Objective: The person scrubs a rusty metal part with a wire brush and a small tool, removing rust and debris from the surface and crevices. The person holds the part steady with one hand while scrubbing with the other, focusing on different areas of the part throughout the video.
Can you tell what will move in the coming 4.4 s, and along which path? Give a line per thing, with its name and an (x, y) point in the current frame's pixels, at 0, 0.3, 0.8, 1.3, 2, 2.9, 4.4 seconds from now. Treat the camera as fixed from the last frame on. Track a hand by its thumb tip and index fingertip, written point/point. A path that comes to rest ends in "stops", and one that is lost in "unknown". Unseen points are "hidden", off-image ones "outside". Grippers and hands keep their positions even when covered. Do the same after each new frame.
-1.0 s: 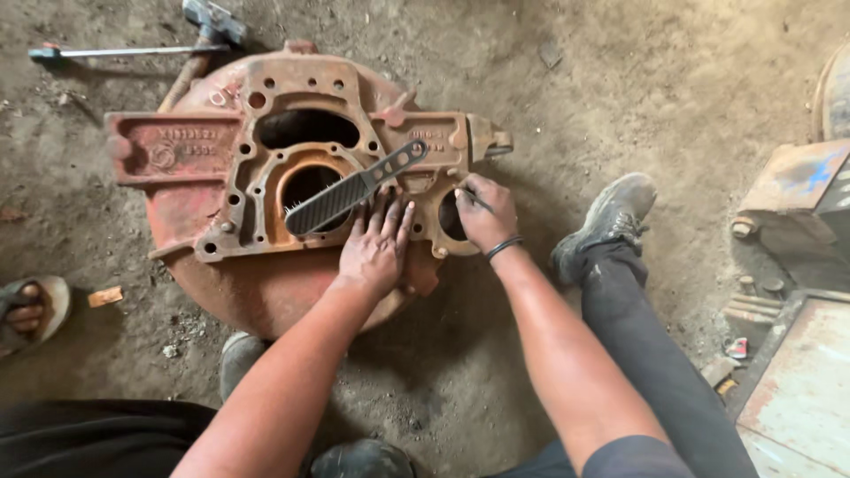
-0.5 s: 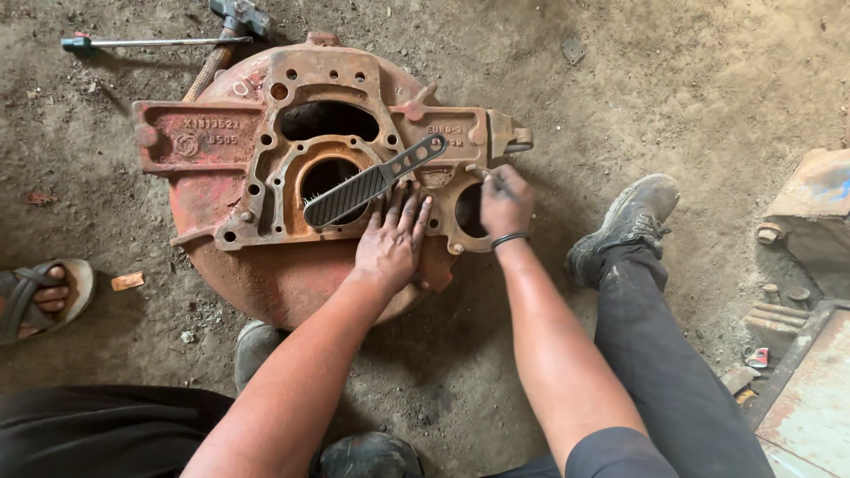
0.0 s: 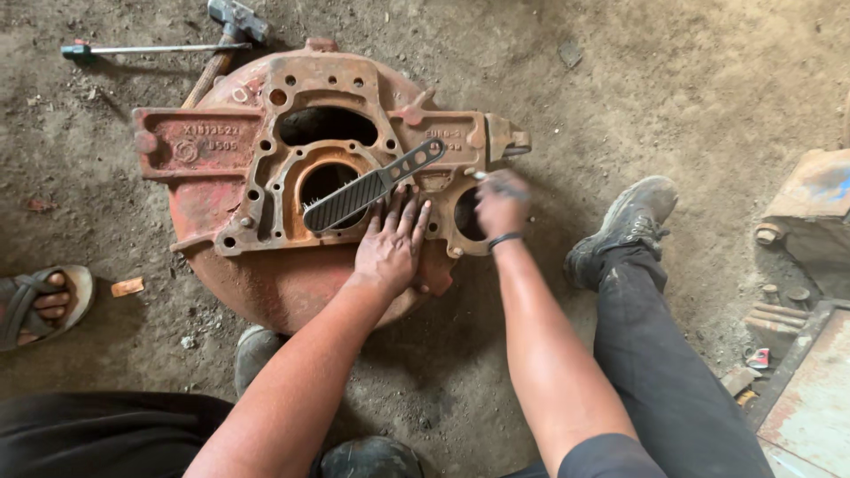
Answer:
small metal scraper blade: (499, 185) (511, 186) (511, 189) (481, 198) (486, 204) (453, 207) (477, 199)
black wire brush: (373, 185) (373, 185) (373, 185) (375, 182) (353, 169) stops
left hand: (426, 288)/(424, 199) (426, 289)/(425, 198) (427, 288)/(425, 197) (433, 260)/(416, 190) (417, 238)/(388, 177) (394, 217)/(388, 180) (395, 213)/(388, 174)
right hand: (483, 177)/(482, 180) (488, 176)/(488, 180) (493, 178)/(492, 182) (464, 186)/(467, 193) (459, 192)/(464, 195) (447, 193)/(452, 197) (454, 192)/(461, 192)

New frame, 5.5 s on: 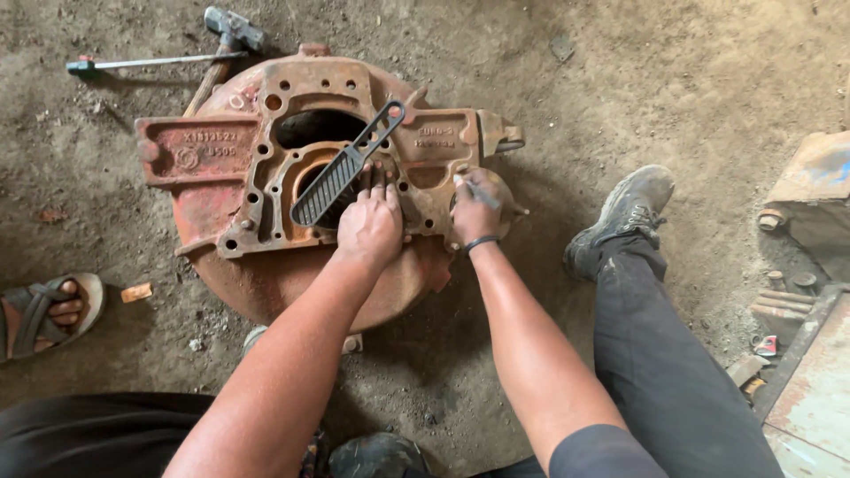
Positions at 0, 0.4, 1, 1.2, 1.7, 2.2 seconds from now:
small metal scraper blade: (478, 193) (507, 187) (491, 186) (484, 191) (497, 196) (495, 192)
right hand: (471, 178)/(471, 185) (484, 178)/(482, 181) (485, 178)/(484, 185) (482, 182)/(478, 189) (489, 184)/(489, 191) (479, 178)/(477, 183)

